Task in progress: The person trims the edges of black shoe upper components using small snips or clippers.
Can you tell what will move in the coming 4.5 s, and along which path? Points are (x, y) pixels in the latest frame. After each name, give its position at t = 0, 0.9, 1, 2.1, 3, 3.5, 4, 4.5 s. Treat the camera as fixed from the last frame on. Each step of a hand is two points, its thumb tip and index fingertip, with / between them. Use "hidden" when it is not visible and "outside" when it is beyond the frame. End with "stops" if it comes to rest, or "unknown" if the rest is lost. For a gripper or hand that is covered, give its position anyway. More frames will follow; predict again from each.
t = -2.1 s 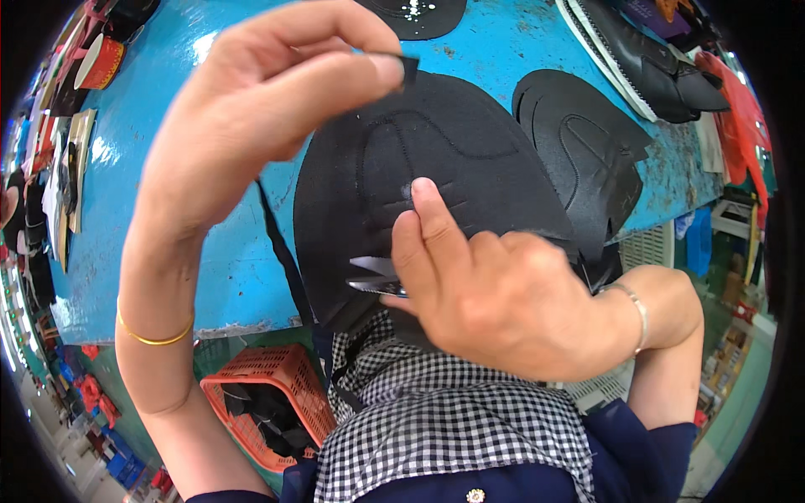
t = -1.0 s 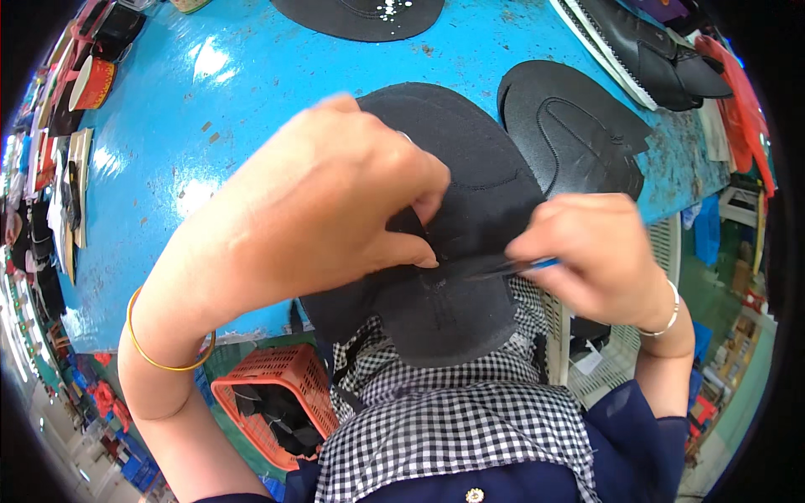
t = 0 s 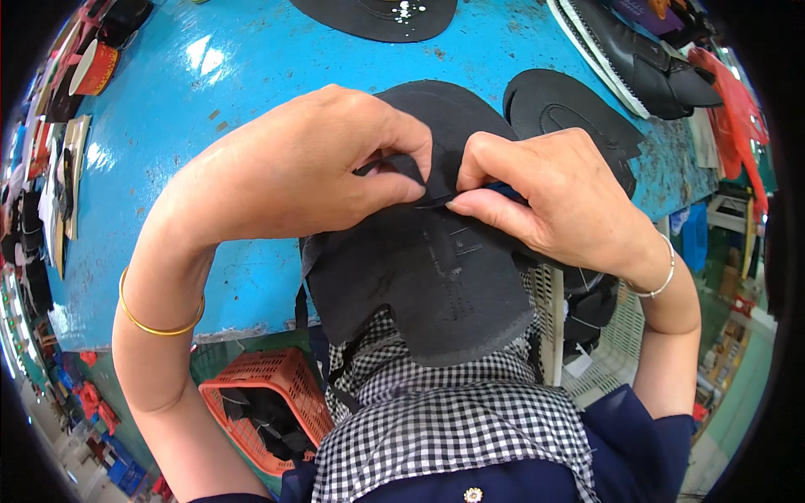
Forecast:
blue-handled thread snips: (472, 195) (451, 219) (484, 193) (494, 275) (452, 213) (652, 120) (649, 162) (492, 270)
long black ribbon: (303, 287) (235, 206) (237, 207) (309, 256) (306, 256) (259, 207) (308, 255) (315, 244)
black shoe upper: (434, 224) (405, 223) (422, 173) (572, 141) (572, 141) hidden hidden hidden
black shoe upper: hidden (428, 247) (428, 247) (428, 247) (428, 247) (558, 121) (567, 160) (567, 160)
left hand: (402, 188)/(402, 172) (238, 0)/(259, 19) (263, 16)/(274, 32) (408, 190)/(399, 174) (414, 139)/(407, 131) (316, 108)/(308, 102) (430, 229)/(432, 214) (424, 189)/(421, 164)
right hand: (464, 206)/(484, 181) (450, 231)/(445, 199) (504, 206)/(499, 164) (508, 260)/(512, 254) (474, 230)/(475, 185) (590, 148)/(583, 107) (641, 180)/(636, 153) (504, 259)/(509, 248)

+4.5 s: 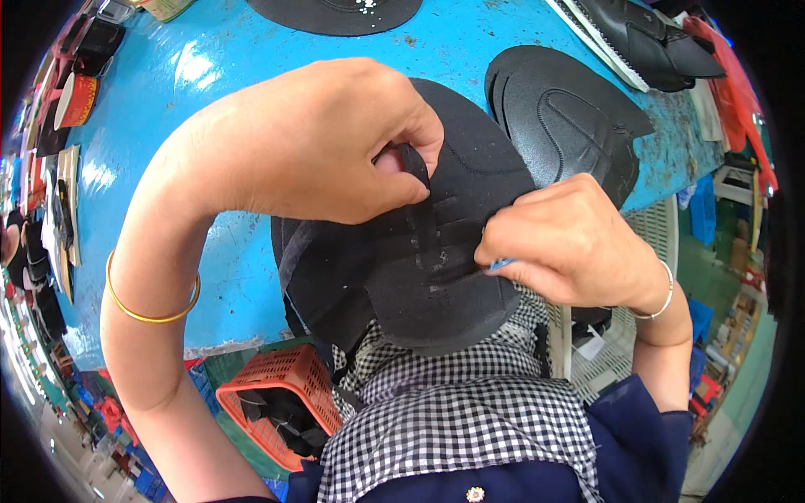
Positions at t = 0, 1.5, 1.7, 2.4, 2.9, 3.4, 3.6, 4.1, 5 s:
blue-handled thread snips: (484, 270) (679, 115) (681, 148) (486, 248) (449, 182) (374, 305) (361, 292) (683, 136) (447, 218)
long black ribbon: (292, 258) (244, 312) (290, 317) (293, 304) (289, 291) (236, 249) (200, 226) (283, 318) (284, 288)
black shoe upper: (434, 220) (599, 126) (572, 145) (572, 145) (572, 145) (572, 145) (572, 145) hidden hidden
left hand: (403, 189)/(398, 163) (371, 193)/(357, 181) (410, 250)/(406, 238) (380, 215)/(363, 192) (364, 205)/(357, 188) (210, 45)/(253, 42) (137, 23)/(179, 10) (384, 246)/(381, 234) (371, 190)/(358, 167)
right hand: (498, 257)/(502, 247) (668, 129)/(651, 102) (678, 146)/(663, 134) (505, 249)/(508, 233) (461, 200)/(469, 169) (443, 270)/(424, 247) (437, 249)/(424, 227) (682, 142)/(668, 126) (467, 221)/(467, 204)

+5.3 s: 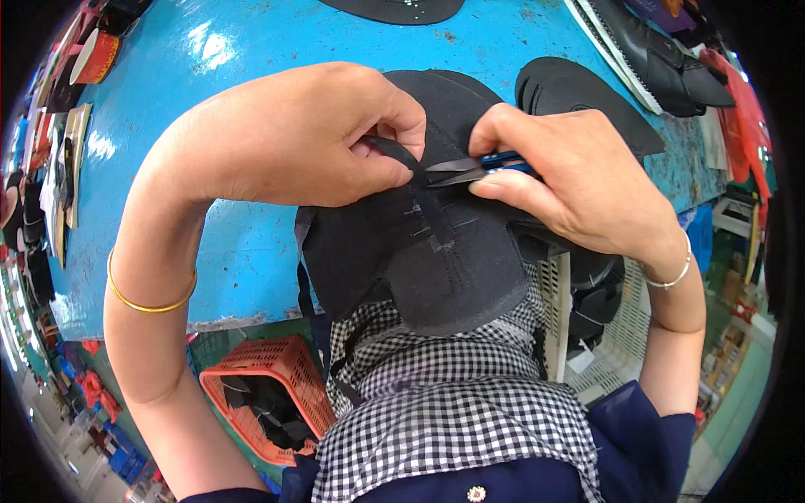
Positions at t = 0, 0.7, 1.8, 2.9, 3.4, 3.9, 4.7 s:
blue-handled thread snips: (478, 167) (356, 279) (468, 254) (422, 238) (623, 102) (674, 159) (480, 190)
long black ribbon: (303, 258) (216, 192) (300, 265) (279, 237) (237, 227) (294, 274) (300, 256)
black shoe upper: hidden hidden (439, 202) (439, 202) (531, 80) (591, 153) (591, 153)
left hand: (384, 177)/(389, 153) outside (400, 184)/(392, 159) (378, 96)/(372, 97) (308, 54)/(310, 60) (431, 220)/(425, 198) (399, 176)/(390, 159)
right hand: (484, 193)/(491, 158) (431, 246)/(419, 219) (504, 241)/(505, 232) (462, 235)/(457, 198) (569, 157)/(553, 114) (664, 176)/(660, 156) (494, 195)/(500, 174)

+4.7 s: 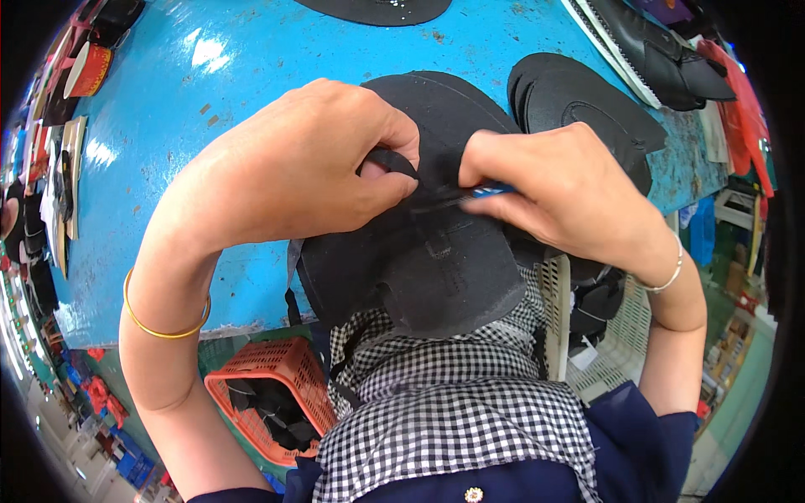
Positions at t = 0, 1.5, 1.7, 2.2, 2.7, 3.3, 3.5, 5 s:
blue-handled thread snips: (472, 195) hidden (691, 165) (475, 249) (466, 195) (494, 182) (384, 260) (389, 58)
long black ribbon: (293, 267) (267, 280) (284, 274) (310, 255) (314, 244) (299, 252) (272, 233) hidden
black shoe upper: (430, 211) (638, 124) (599, 149) (599, 149) (599, 149) (599, 149) (599, 149) hidden
left hand: (389, 183)/(379, 165) (391, 207)/(383, 196) (427, 229)/(429, 218) (427, 184)/(419, 154) (409, 167)/(393, 148) (380, 139)/(373, 127) (270, 222)/(261, 215) (327, 333)/(329, 324)
right hand: (487, 199)/(492, 178) (693, 151)/(678, 119) (697, 176)/(686, 161) (508, 241)/(512, 234) (497, 202)/(499, 177) (487, 202)/(499, 169) (440, 254)/(440, 215) (382, 73)/(398, 88)

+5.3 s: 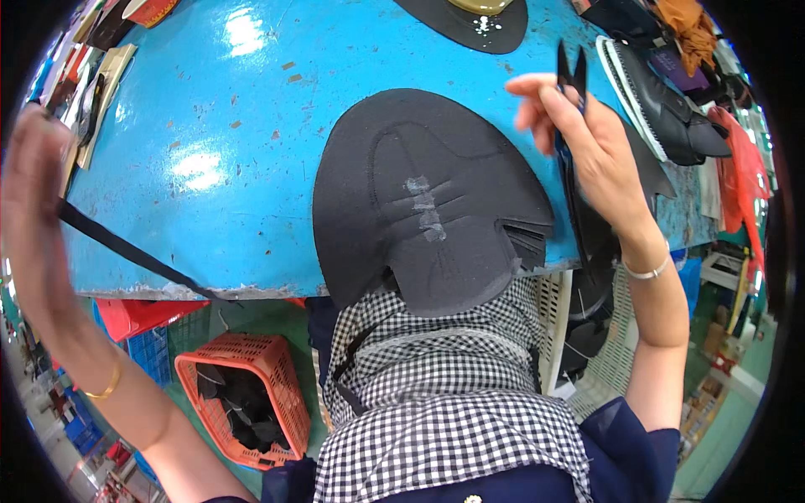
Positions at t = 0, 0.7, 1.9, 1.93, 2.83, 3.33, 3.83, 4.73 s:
blue-handled thread snips: (570, 94) (541, 171) (460, 180) (461, 177) (502, 204) (525, 221) (461, 199) (371, 244)
long black ribbon: (126, 249) (291, 268) (302, 254) (302, 255) (306, 246) (305, 264) (308, 252) (288, 184)
black shoe upper: (424, 204) (424, 204) (424, 204) (424, 204) (641, 178) (598, 158) stops
left hand: (49, 152)/(58, 137) (411, 219)/(412, 213) (387, 174)/(393, 161) (389, 172)/(392, 159) (420, 194)/(410, 186) (412, 198)/(402, 171) (403, 173)/(397, 151) (338, 11)/(347, 16)
right hand: (544, 96)/(513, 91) (529, 172)/(535, 164) (457, 195)/(472, 168) (460, 196)/(476, 168) (688, 207)/(678, 179) (536, 215)/(531, 195) (481, 208)/(485, 194) (414, 243)/(420, 210)

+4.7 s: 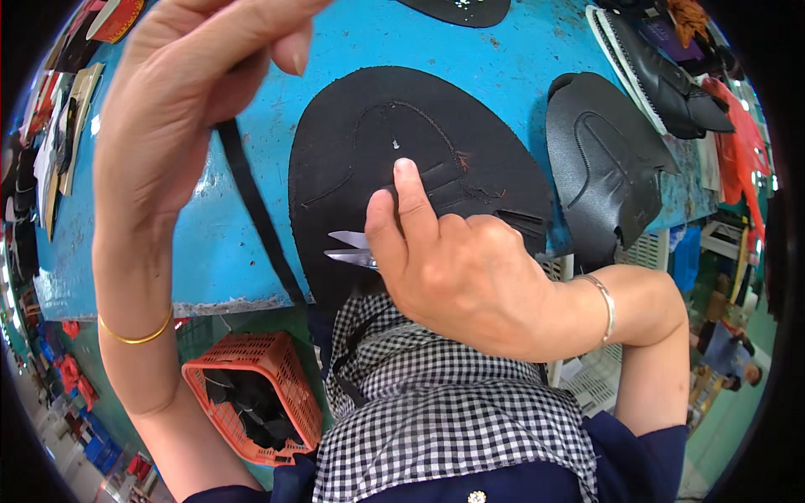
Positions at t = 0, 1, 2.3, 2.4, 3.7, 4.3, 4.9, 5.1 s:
blue-handled thread snips: (356, 249) (492, 201) (452, 182) (387, 237) (448, 217) (457, 159) (382, 251) (370, 225)
long black ribbon: (252, 201) (289, 275) (285, 255) (253, 225) (289, 265) (290, 271) (232, 212) (205, 209)
left hand: outside (392, 196)/(375, 176) (352, 122)/(346, 116) (320, 79)/(326, 77) (384, 172)/(361, 154) (378, 170)/(366, 150) (236, 39)/(255, 39) (280, 48)/(284, 53)
right hand: (403, 243)/(406, 207) (503, 202)/(503, 184) (447, 185)/(448, 159) (428, 227)/(421, 194) (489, 208)/(487, 197) (460, 180)/(472, 147) (431, 244)/(419, 204) (422, 205)/(428, 184)

